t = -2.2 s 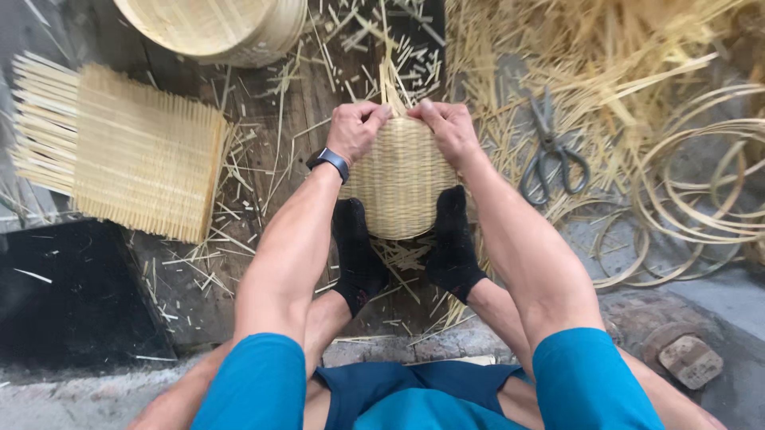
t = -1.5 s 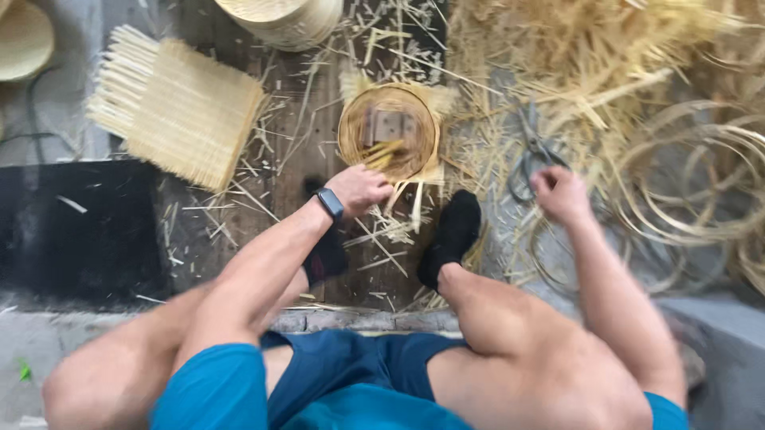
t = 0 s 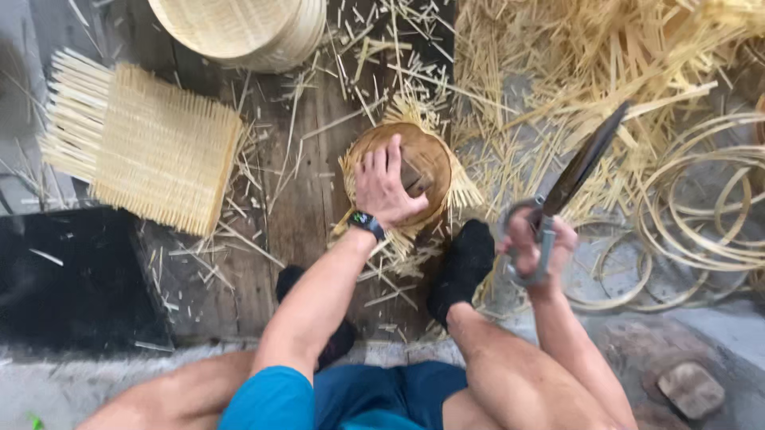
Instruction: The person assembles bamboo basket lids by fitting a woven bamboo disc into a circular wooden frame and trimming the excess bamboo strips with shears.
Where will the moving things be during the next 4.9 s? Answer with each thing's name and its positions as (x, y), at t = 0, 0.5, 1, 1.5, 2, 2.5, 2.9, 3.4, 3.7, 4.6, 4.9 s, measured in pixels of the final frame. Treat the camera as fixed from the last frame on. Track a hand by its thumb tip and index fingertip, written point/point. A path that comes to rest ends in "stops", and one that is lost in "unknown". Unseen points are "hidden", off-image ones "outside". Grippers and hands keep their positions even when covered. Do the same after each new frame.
large metal shears: (544, 210) (505, 208) (484, 172) (484, 177) (483, 168) (487, 168) (492, 171) (478, 172) (477, 172) (485, 171) (472, 164)
round wooden mold with handle: (403, 171) (402, 168) (408, 179) (409, 184) (413, 184) (410, 177) (411, 180) (412, 189) (413, 184) (405, 186) (406, 188)
left hand: (425, 193)/(396, 131) (431, 203)/(410, 137) (437, 213)/(425, 154) (422, 226)/(439, 168) (414, 212)/(421, 154) (440, 201)/(422, 158) (433, 213)/(433, 167) (412, 235)/(438, 200) (438, 215)/(409, 156) (433, 209)/(424, 157) (426, 223)/(438, 173)
right hand: (510, 213)/(513, 215) (485, 205)/(507, 206) (493, 189)/(517, 178) (498, 187)/(514, 175) (498, 180)/(517, 174) (488, 187)/(512, 175) (495, 186)/(514, 171) (500, 171)/(505, 161) (497, 180)/(510, 169) (495, 180)/(505, 171) (484, 179)/(496, 147)

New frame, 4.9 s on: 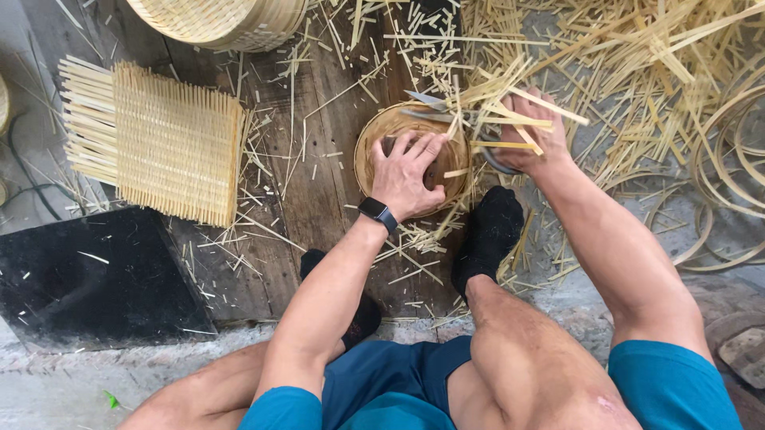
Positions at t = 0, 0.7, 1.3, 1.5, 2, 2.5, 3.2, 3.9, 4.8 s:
large metal shears: (466, 122) (565, 93) (576, 91) stops
round wooden mold with handle: (411, 156) (408, 156) (430, 158) (425, 162) (422, 167) (420, 139) (470, 147) (555, 137) (534, 138)
round woven bamboo lid: (411, 159) (408, 161) (425, 165) (422, 166) (423, 167) (422, 137) (445, 125) (386, 126) outside
left hand: (436, 191)/(444, 136) (424, 159)/(428, 132) (425, 111)/(418, 108) (410, 111)/(404, 106) (375, 162)/(367, 154) (399, 183)/(399, 177) (410, 157)/(410, 126) (413, 134)/(385, 105) (223, 17)/outside
right hand: (499, 137)/(511, 99) (540, 123)/(549, 121) (466, 148)/(473, 147) (465, 152)/(475, 148) (471, 169)/(472, 165) (460, 169)/(455, 173) (439, 168)/(485, 130) (545, 144)/(609, 118) (550, 136)/(610, 112)

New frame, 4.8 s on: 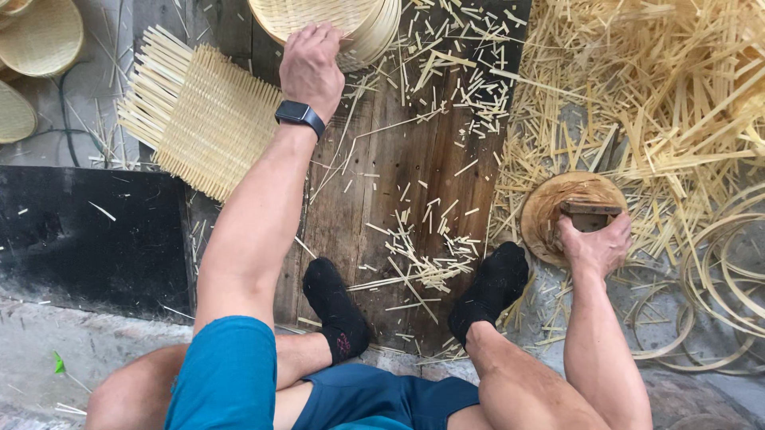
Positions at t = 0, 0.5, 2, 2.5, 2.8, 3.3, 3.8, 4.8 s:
round wooden mold with handle: (575, 219) (575, 220) (408, 213) (408, 213) (408, 213) hidden hidden hidden
round woven bamboo lid: (317, 12) (316, 11) (314, 51) stops
square woven bamboo mat: (218, 122) (218, 122) (210, 124) (184, 116) (342, 125) (439, 187) (440, 187) (460, 184)
left hand: (320, 49)/(336, 29) (324, 51)/(341, 35) (238, 174)/(241, 173) (156, 174)/(158, 174) (331, 221)/(337, 201) (382, 192)/(358, 175) (405, 215)/(411, 172) (438, 237)/(456, 173)
right hand: (564, 219)/(619, 213) (568, 221)/(624, 213) (496, 221)/(484, 221) (502, 216)/(490, 215) (530, 208)/(503, 202) (482, 201)/(492, 192) (483, 199)/(494, 190) (586, 330)/(590, 328)

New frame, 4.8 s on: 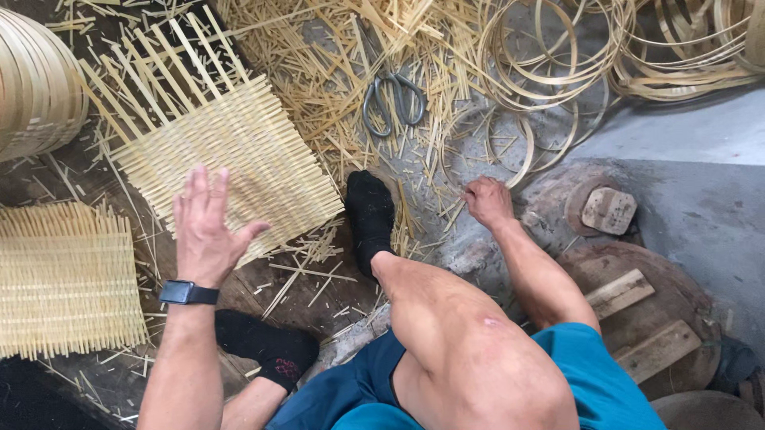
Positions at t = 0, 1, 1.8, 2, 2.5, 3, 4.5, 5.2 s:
thin bamboo hoop: (486, 146) (302, 354) (252, 237) (249, 234) (240, 229) (171, 200) (235, 171) (240, 170)
left hand: (268, 226)/(225, 165) (133, 201)/(296, 207) (94, 221)/(145, 237) (103, 222)/(150, 241) (100, 221)/(144, 230) (105, 226)/(134, 248) (190, 198)/(183, 195) (189, 195)/(184, 193)
right hand: (465, 193)/(468, 188) (264, 272)/(226, 292) (270, 123)/(275, 167) (288, 120)/(284, 165) (304, 117)/(289, 157) (298, 163)/(296, 212) (287, 137)/(291, 127) (293, 136)/(299, 126)

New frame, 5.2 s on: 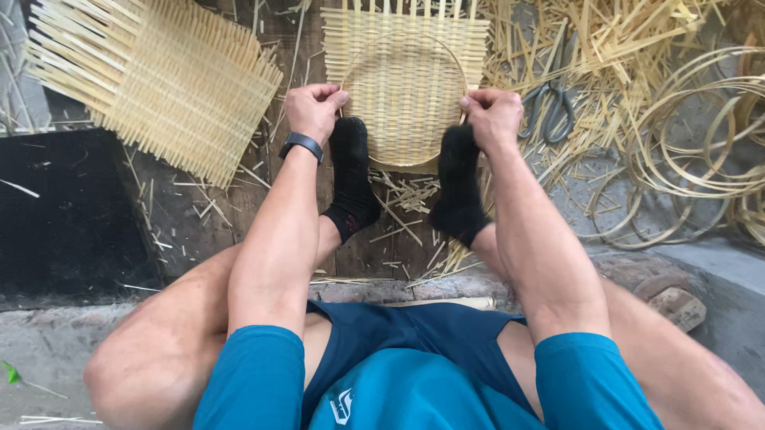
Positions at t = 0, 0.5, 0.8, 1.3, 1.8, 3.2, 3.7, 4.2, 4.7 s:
large metal shears: (550, 96) (550, 96) (550, 96) (550, 96) (550, 96) (550, 96) (550, 96) (529, 148) (532, 176)
round wooden mold with handle: hidden hidden hidden hidden hidden (447, 145) (447, 145) (417, 125) (421, 126)
square woven bamboo mat: (404, 87) (404, 87) (419, 76) (410, 88) (412, 98) (448, 154) (448, 154) (418, 129) (423, 123)
thin bamboo hoop: (404, 100) (407, 100) (414, 86) (410, 91) (411, 99) (446, 148) (446, 148) (415, 127) (418, 127)
left hand: (345, 95)/(339, 90) (363, 63)/(352, 45) (410, 36)/(409, 30) (410, 25)/(409, 35) (421, 47)/(407, 37) (362, 353)/(357, 307) (377, 268)/(354, 190) (439, 170)/(428, 86) (412, 153)/(441, 85)
right hand: (465, 100)/(472, 96) (402, 134)/(418, 89) (376, 148)/(371, 110) (429, 30)/(427, 24) (526, 17)/(498, 32) (654, 388)/(658, 367) (746, 233)/(756, 219) (519, 169)/(545, 157) (516, 186)/(508, 197)

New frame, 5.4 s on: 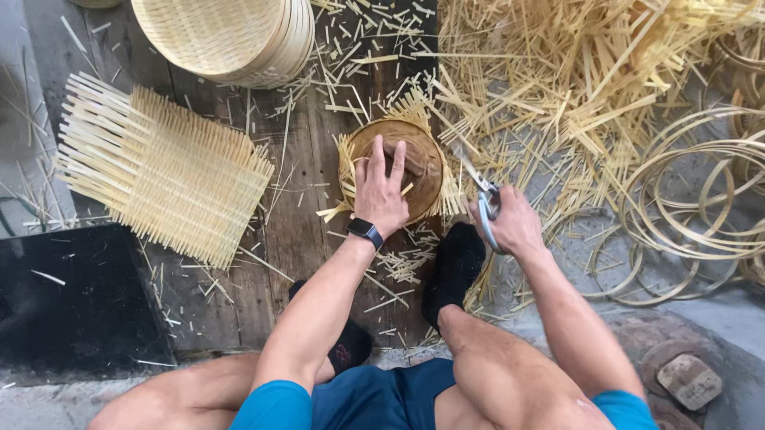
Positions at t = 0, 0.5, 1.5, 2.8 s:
large metal shears: (485, 195) (475, 163) (467, 161) (460, 173)
square woven bamboo mat: (397, 170) (405, 180) (394, 176) (388, 183)
left hand: (396, 196)/(402, 143) (441, 189)/(397, 141) (431, 222)/(423, 181) (431, 200)/(390, 147)
right hand: (472, 203)/(492, 202) (483, 176)/(502, 166) (488, 176)/(500, 163) (479, 179)/(485, 175)

